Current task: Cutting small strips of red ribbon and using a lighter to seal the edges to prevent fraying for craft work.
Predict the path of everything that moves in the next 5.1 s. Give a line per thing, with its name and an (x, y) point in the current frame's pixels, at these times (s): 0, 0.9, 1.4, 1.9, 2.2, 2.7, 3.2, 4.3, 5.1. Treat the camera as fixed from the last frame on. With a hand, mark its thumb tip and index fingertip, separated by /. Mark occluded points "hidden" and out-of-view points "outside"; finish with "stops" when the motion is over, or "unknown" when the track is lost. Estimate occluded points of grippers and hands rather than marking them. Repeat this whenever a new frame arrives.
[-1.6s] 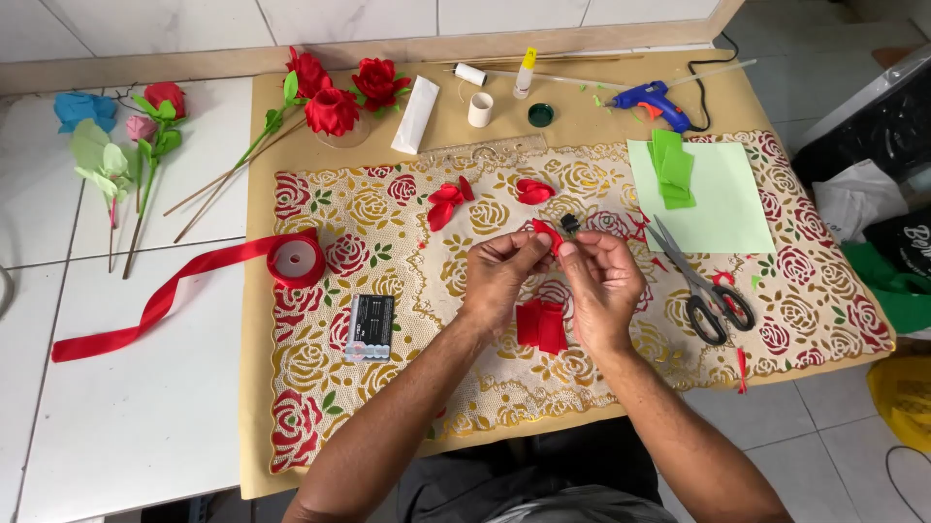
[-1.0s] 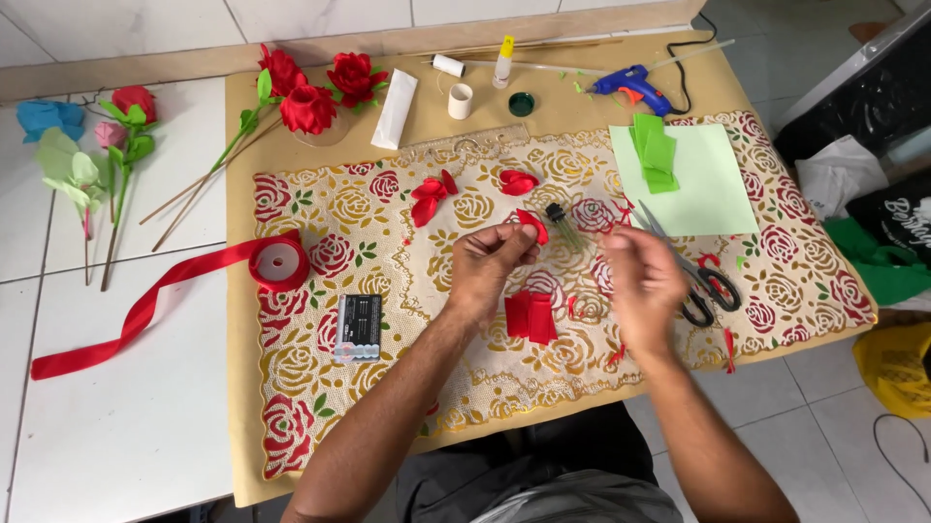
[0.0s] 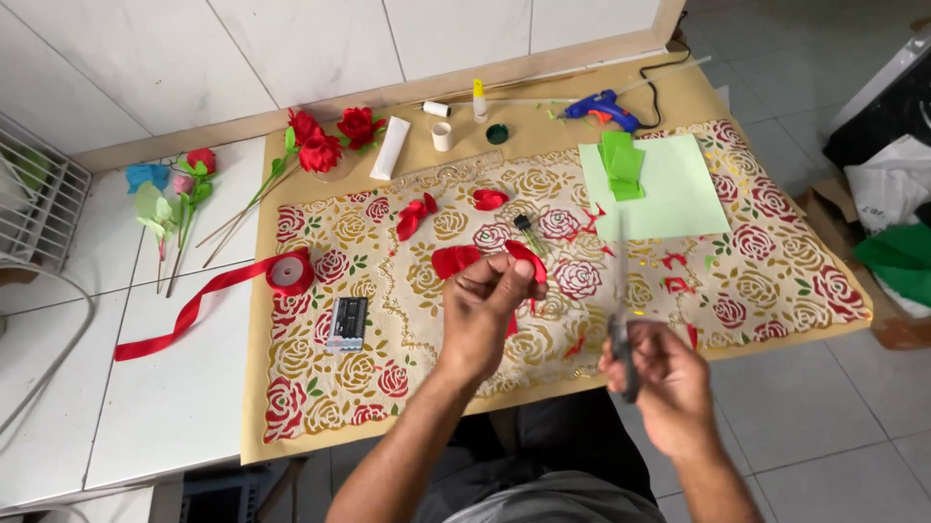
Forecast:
black-handled scissors: (621, 312) (626, 369) (625, 365) (630, 367) (632, 368) (637, 374) (633, 376) (630, 378) (651, 361)
red ribbon petal: (527, 261) (595, 334) (593, 327) (597, 333) (597, 333) (601, 337) (596, 338) (593, 340) (615, 328)
left hand: (526, 267)/(535, 275) (600, 340)/(605, 345) (592, 335)/(595, 335) (601, 341)/(605, 341) (599, 342)/(603, 341) (607, 349)/(612, 350) (599, 343)/(604, 348) (595, 348)/(597, 350) (621, 331)/(624, 337)
right hand: (608, 369)/(622, 343) (600, 429)/(641, 377) (606, 432)/(641, 380) (609, 426)/(646, 381) (611, 426)/(652, 387) (612, 429)/(661, 389) (610, 432)/(658, 378) (610, 427)/(657, 403) (631, 403)/(673, 390)

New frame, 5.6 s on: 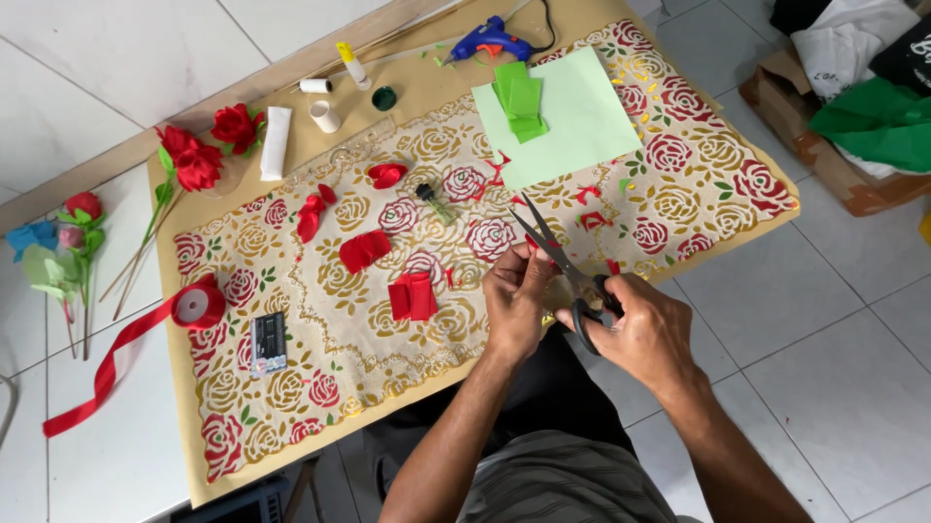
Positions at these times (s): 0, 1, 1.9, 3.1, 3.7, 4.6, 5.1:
black-handled scissors: (572, 273) (537, 210) (526, 242) (526, 242) (526, 242) (572, 215) (582, 258)
red ribbon petal: (535, 244) (473, 263) (401, 309) (402, 335) (409, 328) (413, 271) (478, 236)
left hand: (545, 249)/(550, 257) (471, 264)/(486, 269) (404, 305)/(401, 292) (387, 328)/(401, 329) (399, 323)/(413, 321) (403, 270)/(407, 275) (472, 232)/(460, 208)
right hand: (562, 314)/(606, 302) (537, 229)/(532, 215) (397, 280)/(387, 265) (445, 334)/(437, 290) (462, 314)/(450, 293) (594, 250)/(599, 226) (598, 306)/(611, 279)

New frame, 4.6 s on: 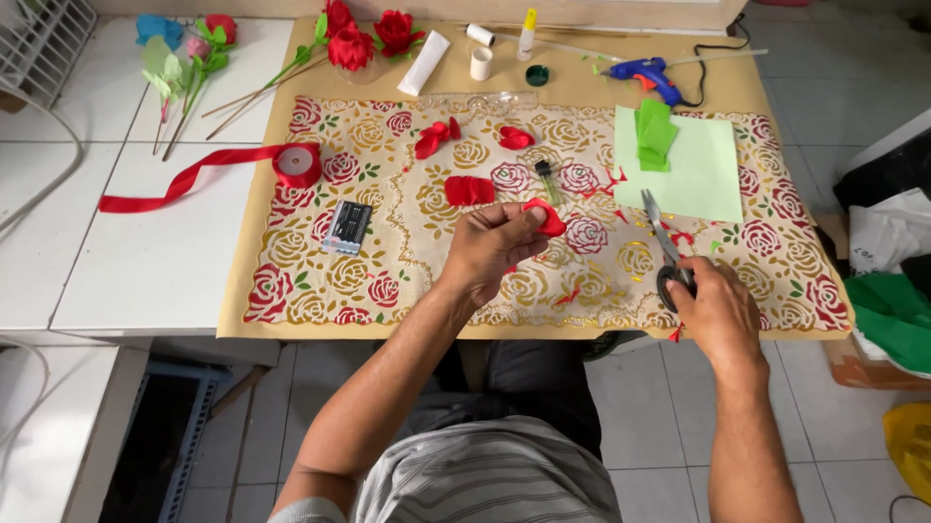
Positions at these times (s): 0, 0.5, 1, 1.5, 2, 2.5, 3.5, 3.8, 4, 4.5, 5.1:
black-handled scissors: (668, 247) (684, 279) (661, 300) (656, 294) (652, 295) (663, 293) (654, 287) (650, 287) (654, 285) (663, 275) (674, 246)
red ribbon petal: (545, 219) (611, 218) (666, 219) (672, 235) (673, 236) (674, 238) (670, 241) (669, 238) (669, 240) (665, 233) (628, 215)
left hand: (538, 214)/(536, 220) (617, 211)/(601, 189) (676, 212)/(656, 191) (680, 229)/(662, 206) (683, 229)/(663, 207) (681, 231)/(663, 209) (679, 236)/(660, 210) (676, 233)/(658, 209) (679, 236)/(660, 208) (671, 226)/(651, 202) (628, 208)/(611, 193)
right hand: (671, 284)/(682, 268) (680, 325)/(696, 309) (636, 335)/(630, 318) (634, 327)/(636, 316) (631, 327)/(635, 328) (644, 326)/(642, 327) (634, 321)/(636, 320) (635, 318)/(638, 323) (640, 317)/(638, 319) (663, 294)/(640, 302) (656, 278)/(682, 289)

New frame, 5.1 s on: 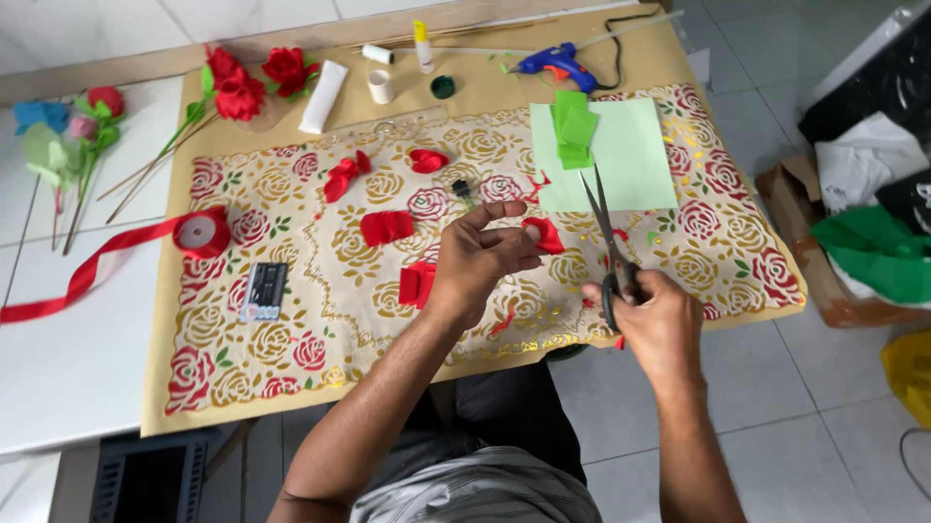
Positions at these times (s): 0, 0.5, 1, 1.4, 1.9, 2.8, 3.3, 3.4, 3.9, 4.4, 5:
black-handled scissors: (612, 247) (580, 253) stops
green lighter with black top: (465, 196) (465, 196) (465, 196) (465, 196) (465, 196) (415, 301) (446, 354) (453, 359) (471, 339) stops
red ribbon petal: (543, 235) (464, 265) (399, 309) (376, 301) (351, 278) (368, 290) (400, 320) (407, 327) (429, 350) stops
left hand: (538, 231)/(524, 213) (456, 274)/(439, 227) (389, 325)/(361, 249) (362, 316)/(344, 261) (347, 282)/(327, 250) (361, 295)/(333, 256) (397, 330)/(365, 278) (403, 336)/(370, 282) (424, 362)/(391, 301) stops
right hand: (593, 289)/(625, 294) (579, 268)/(592, 238) (401, 306)/(402, 265) (374, 287)/(378, 264) (487, 210)/(477, 204) (419, 299)/(400, 322) (449, 324)/(435, 371) (455, 324)/(441, 376) (475, 308)/(458, 337) (471, 312)/(453, 338) (469, 312)/(451, 339)

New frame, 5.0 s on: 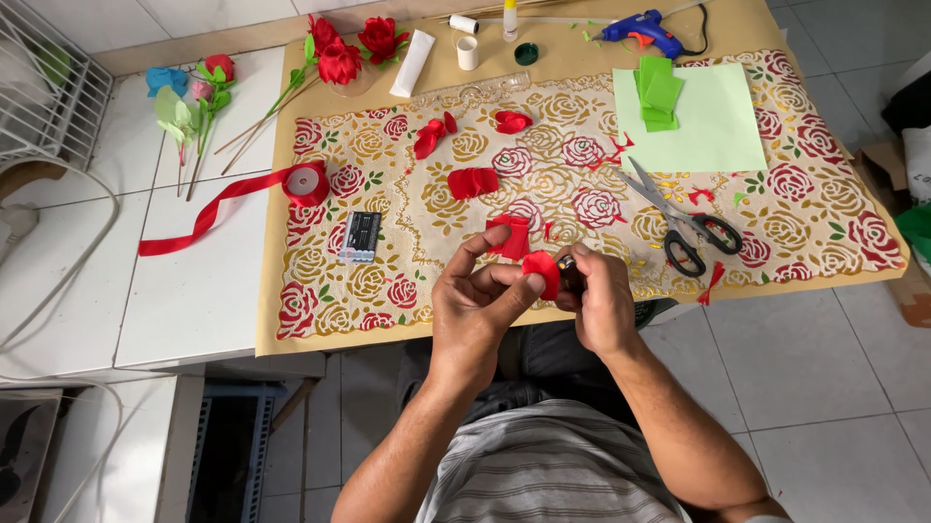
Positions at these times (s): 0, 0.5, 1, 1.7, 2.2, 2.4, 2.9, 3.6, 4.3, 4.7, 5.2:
green lighter with black top: (570, 272) (580, 284) (556, 275) (554, 308) (550, 297) (550, 296) (554, 292) (551, 303) (553, 293) (555, 277) (535, 221)
red ribbon petal: (541, 273) (524, 258) (535, 305) (519, 276) (520, 286) (526, 289) (537, 301) (527, 293) (533, 300) (519, 293) (507, 213)
left hand: (542, 282)/(505, 232) (524, 263)/(494, 231) (536, 314)/(518, 261) (518, 287)/(501, 269) (515, 296)/(501, 284) (523, 297)/(506, 282) (530, 312)/(513, 295) (522, 302)/(505, 287) (527, 312)/(508, 291) (523, 307)/(497, 262) (455, 237)/(437, 212)
right hand: (573, 248)/(551, 276) (541, 288)/(540, 261) (544, 300)/(546, 304) (562, 279)/(538, 328) (559, 272)/(534, 298) (559, 273)/(536, 297) (564, 268)/(541, 293) (558, 283)/(536, 301) (560, 271)/(536, 298) (529, 303)/(522, 280) (521, 223)/(518, 214)

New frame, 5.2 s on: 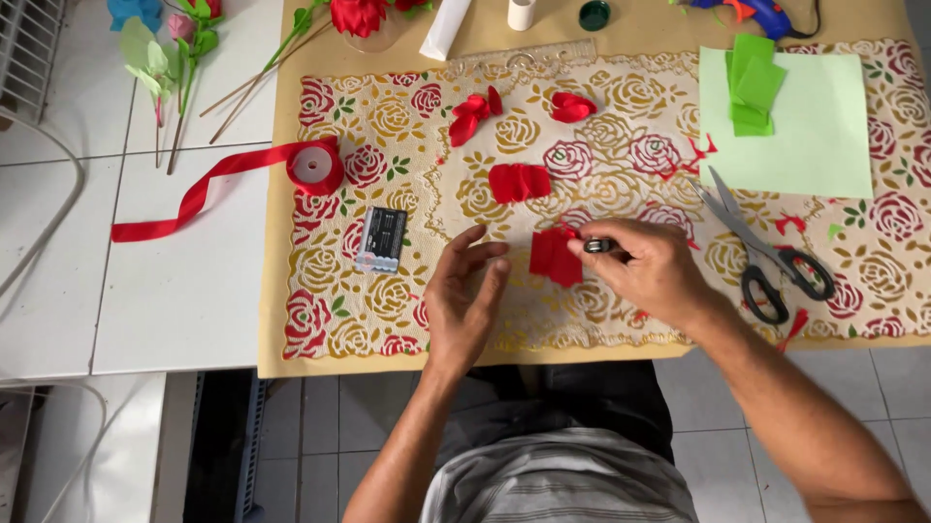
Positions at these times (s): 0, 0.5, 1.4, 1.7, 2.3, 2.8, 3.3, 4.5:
green lighter with black top: (601, 247) (561, 215) (652, 202) stops
red ribbon petal: (572, 240) (550, 178) stops
short red ribbon strip: (566, 261) (566, 261) (566, 254) (584, 242) (607, 252) (575, 257) (594, 253) (568, 261)
short red ribbon strip: hidden hidden hidden hidden (582, 249) (559, 263) (547, 249) (568, 280)
left hand: (506, 265)/(484, 228) (461, 259)/(443, 231) (531, 281)/(532, 266) (531, 278)/(530, 264) (575, 250)/(566, 230) (567, 264)/(560, 249) (536, 244)/(543, 248) (563, 265)/(571, 265)
right hand: (582, 247)/(581, 237) (568, 189)/(556, 189) (568, 256)/(574, 233) (598, 234)/(598, 227) (620, 228)/(596, 222) (582, 247)/(565, 216) (608, 238)/(605, 214) (576, 253)/(587, 221)

